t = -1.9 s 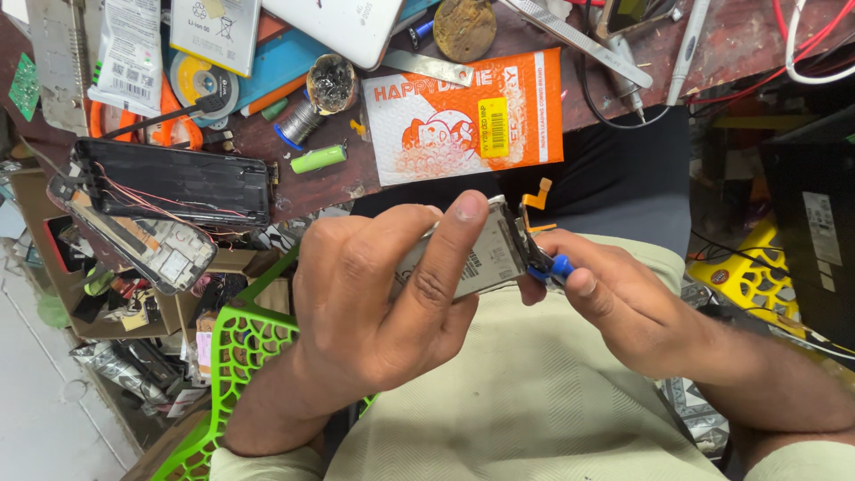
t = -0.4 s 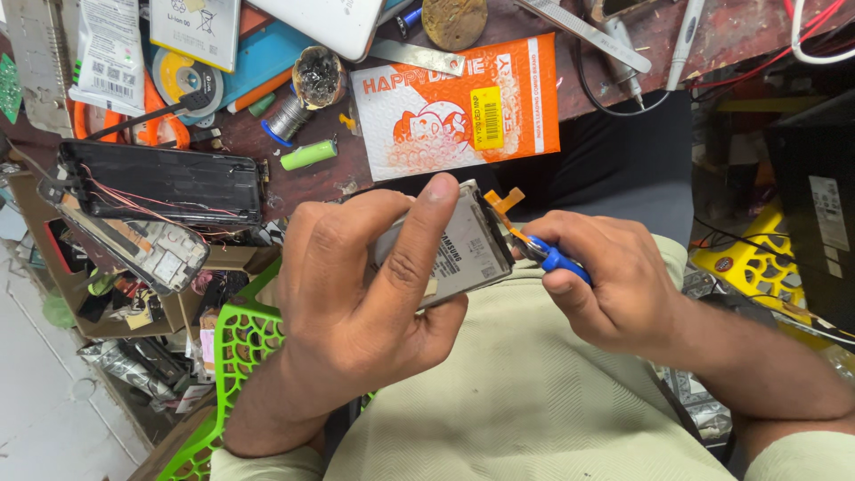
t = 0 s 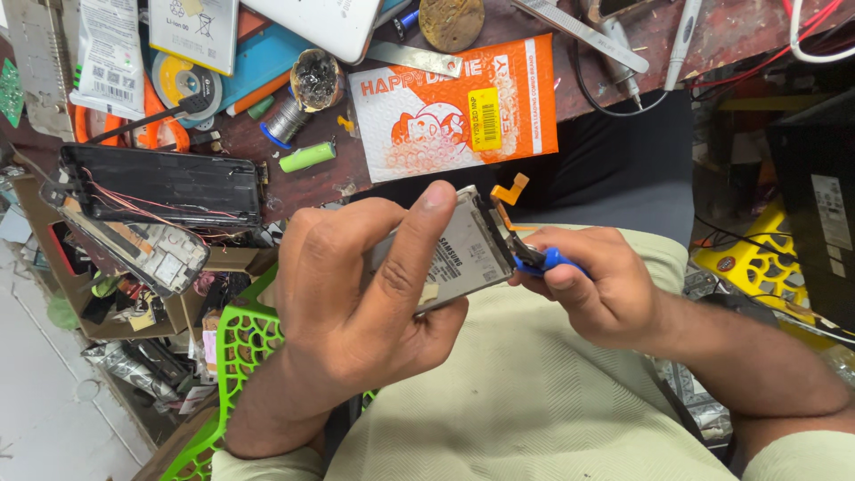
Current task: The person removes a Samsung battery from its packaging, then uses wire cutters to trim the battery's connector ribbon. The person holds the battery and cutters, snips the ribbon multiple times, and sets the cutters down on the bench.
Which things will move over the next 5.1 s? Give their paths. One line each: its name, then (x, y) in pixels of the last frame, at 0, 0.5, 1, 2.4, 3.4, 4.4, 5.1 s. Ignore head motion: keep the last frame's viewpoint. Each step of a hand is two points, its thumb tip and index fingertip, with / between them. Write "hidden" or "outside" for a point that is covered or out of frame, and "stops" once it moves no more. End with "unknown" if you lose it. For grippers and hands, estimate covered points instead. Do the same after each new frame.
silver Samsung battery with orange ribbon: (452, 255) (455, 246) (455, 224) (491, 238) (485, 223) (485, 224) (498, 240)
blue-handled wire cutters: (546, 261) (540, 258) (550, 238) (669, 193) (590, 229) (602, 220) (593, 226)
left hand: (433, 265)/(439, 185) (438, 245)/(435, 181) (428, 235)/(431, 159) (483, 234)/(494, 177) (485, 234)/(504, 189) (476, 215)/(487, 198) (489, 210)/(479, 201)
right hand: (557, 278)/(517, 268) (576, 263)/(513, 283) (574, 256)/(536, 232) (568, 248)/(601, 200) (573, 259)/(581, 194) (588, 242)/(584, 192) (584, 246)/(568, 205)

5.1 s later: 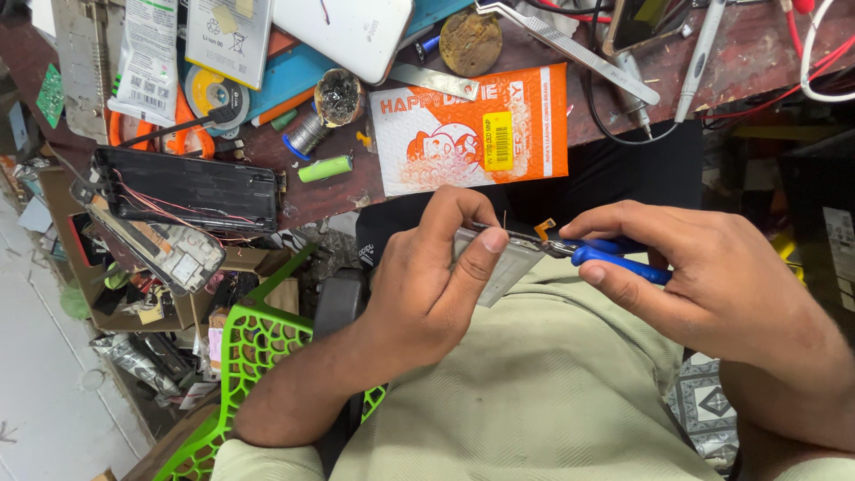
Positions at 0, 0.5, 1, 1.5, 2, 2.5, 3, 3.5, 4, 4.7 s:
silver Samsung battery with orange ribbon: (502, 263) (499, 248) (505, 250) (495, 259) (496, 266) (479, 257) (486, 268) (500, 274) (515, 270) (521, 274)
blue-handled wire cutters: (596, 254) (576, 255) (580, 248) (574, 258) (569, 263) (623, 217) (609, 234) (700, 208) (627, 219) (617, 228)
left hand: (495, 234)/(486, 225) (503, 246)/(485, 236) (508, 231)/(494, 228) (489, 231)/(480, 232) (497, 242)/(484, 243) (468, 215)/(462, 217) (470, 220)/(469, 226) (508, 247)/(494, 240) (492, 271)/(505, 223) (515, 276)/(534, 222)
right hand: (586, 273)/(573, 231) (571, 272)/(554, 235) (579, 268)/(552, 229) (576, 272)/(552, 241) (572, 280)/(551, 246) (591, 237)/(619, 171) (584, 248)/(622, 211) (623, 247)/(667, 176) (572, 273)/(593, 203) (559, 265)/(578, 211)

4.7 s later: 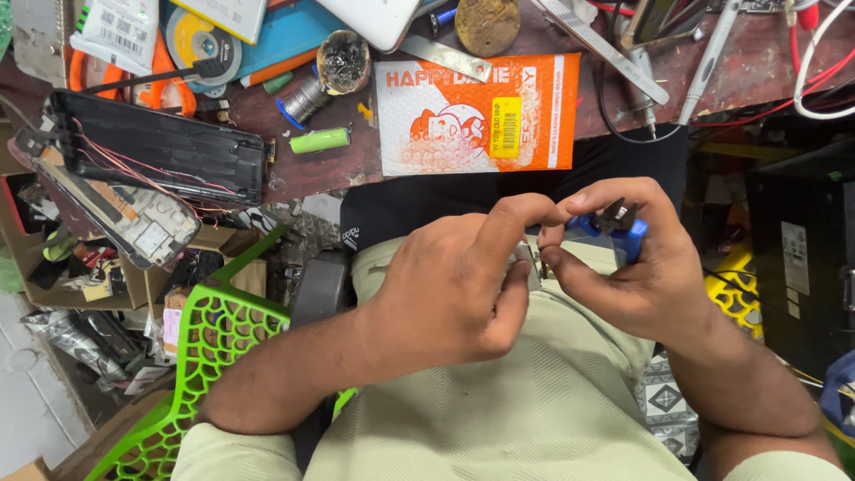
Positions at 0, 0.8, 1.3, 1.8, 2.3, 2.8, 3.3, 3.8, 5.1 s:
silver Samsung battery with orange ribbon: (521, 265) (548, 268) (512, 262) (510, 232) (535, 245) (582, 265) (571, 258) (571, 258) (556, 233)
blue-handled wire cutters: (617, 224) (614, 196) (635, 197) (636, 273) (644, 209) (679, 183) (690, 210) (682, 210) (674, 191)
left hand: (517, 266)/(545, 211) (528, 278)/(558, 233) (525, 264)/(533, 212) (508, 222)/(514, 175) (518, 237)/(529, 184) (522, 248)/(519, 235) (523, 225)/(502, 222) (531, 237)/(520, 219) (541, 224)/(542, 207)
right hand: (556, 259)/(581, 204) (570, 246)/(594, 175) (577, 233)/(619, 177) (611, 279)/(598, 230) (567, 241)/(624, 187) (598, 229)/(658, 145) (586, 234)/(668, 169) (583, 240)/(661, 168) (585, 225)/(653, 172)

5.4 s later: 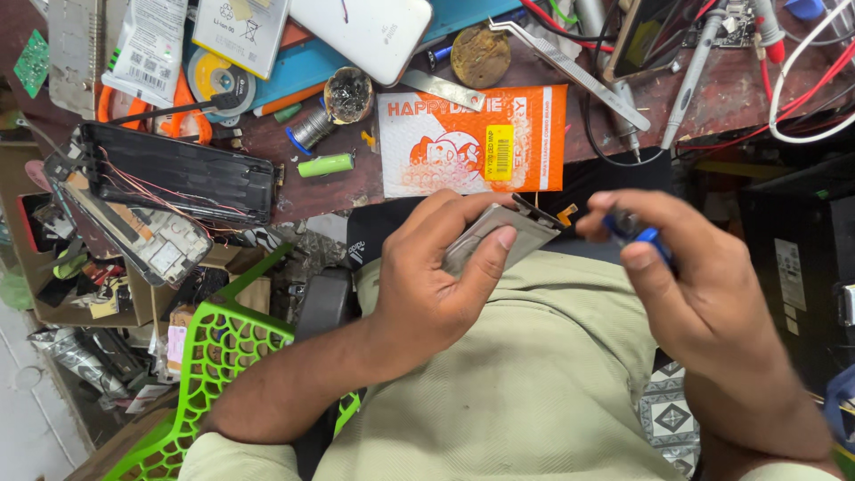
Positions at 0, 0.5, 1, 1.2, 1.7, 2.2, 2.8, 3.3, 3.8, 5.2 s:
silver Samsung battery with orange ribbon: (500, 238) (501, 254) (506, 264) (504, 266) (507, 258) (535, 255) (506, 266) (518, 245) (503, 316) (504, 296)
blue-handled wire cutters: (639, 238) (580, 269) (581, 270) (581, 271) (586, 276) (584, 279) (582, 284) (583, 284) (646, 280) (649, 248)
left hand: (504, 237)/(503, 206) (512, 249)/(516, 204) (513, 260)/(527, 222) (514, 261)/(528, 224) (508, 269)/(547, 243) (511, 259)/(542, 239) (517, 271)/(541, 251) (487, 252)/(509, 236) (523, 322)/(527, 263) (529, 299)/(531, 248)
right hand: (618, 246)/(606, 199) (574, 276)/(575, 240) (568, 283)/(576, 244) (569, 287)/(577, 247) (588, 288)/(589, 254) (577, 294)/(583, 258) (577, 295)/(572, 254) (578, 301)/(563, 260) (571, 311)/(604, 259) (580, 286)/(620, 228)

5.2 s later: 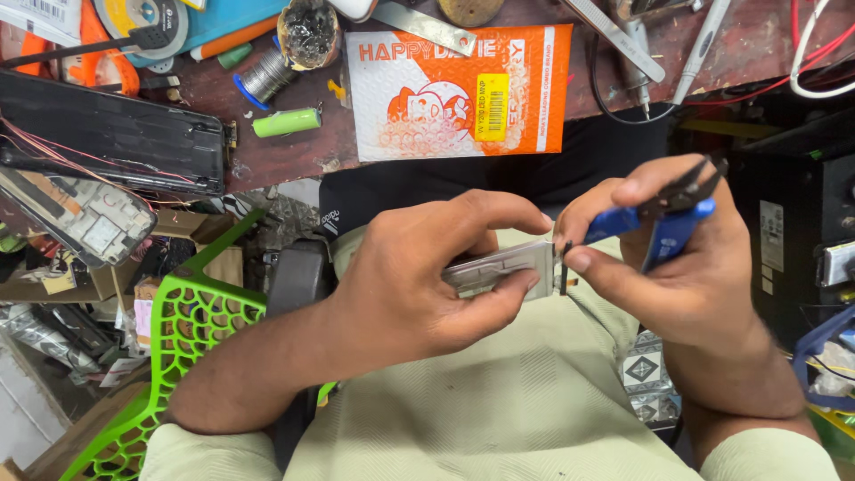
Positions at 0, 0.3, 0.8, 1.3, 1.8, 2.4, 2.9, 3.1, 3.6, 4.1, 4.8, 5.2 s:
silver Samsung battery with orange ribbon: (497, 273) (528, 231) (496, 206) (485, 211) (471, 206) (465, 207) (457, 210) (456, 207) (459, 205) (454, 214) (452, 221) (446, 219)
blue-handled wire cutters: (660, 218) (666, 169) (687, 178) (581, 214) (565, 222) (559, 220) (554, 219) (551, 218) (542, 214) (551, 224) (544, 233) (543, 232)
left hand: (527, 277)/(530, 221) (541, 293)/(550, 208) (514, 205)/(533, 186) (502, 205)/(496, 174) (505, 194)/(488, 181) (504, 199)/(486, 181) (502, 199)/(490, 181) (500, 198)/(494, 178) (494, 194)/(485, 173) (495, 207)/(483, 185) (498, 216)/(491, 188) (491, 215)/(481, 189)
right hand: (580, 259)/(629, 195) (597, 217)/(642, 150) (649, 196)/(651, 129) (557, 236)/(551, 179) (543, 240)/(538, 187) (536, 237)/(528, 186) (528, 234)/(522, 186) (526, 231)/(522, 187) (518, 215)/(523, 183) (522, 237)/(517, 200) (517, 248)/(512, 215) (518, 247)/(509, 220)

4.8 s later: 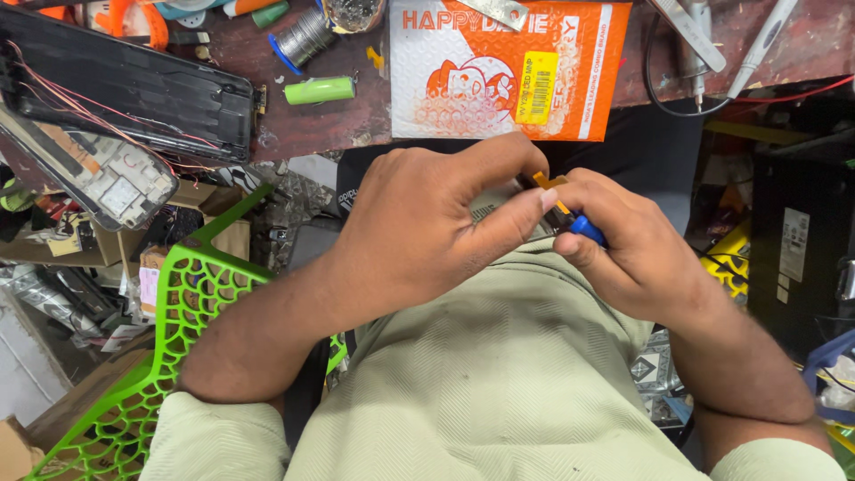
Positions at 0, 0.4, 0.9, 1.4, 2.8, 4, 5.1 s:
silver Samsung battery with orange ribbon: (494, 204) (488, 203) (495, 210) (492, 206) (492, 209) (487, 221) (485, 213)
blue-handled wire cutters: (580, 224) (579, 223) (577, 222) (573, 228) (569, 223) (570, 226) (706, 150)
left hand: (545, 202)/(537, 173) (538, 200)/(527, 172) (546, 204)/(531, 182) (539, 204)/(527, 172) (541, 206)/(526, 181) (537, 221)/(524, 198) (535, 245)/(502, 192)
right hand: (551, 238)/(547, 204) (551, 237)/(543, 209) (548, 236)/(545, 207) (543, 241)/(544, 202) (548, 235)/(542, 204) (540, 245)/(552, 206) (714, 164)/(659, 147)

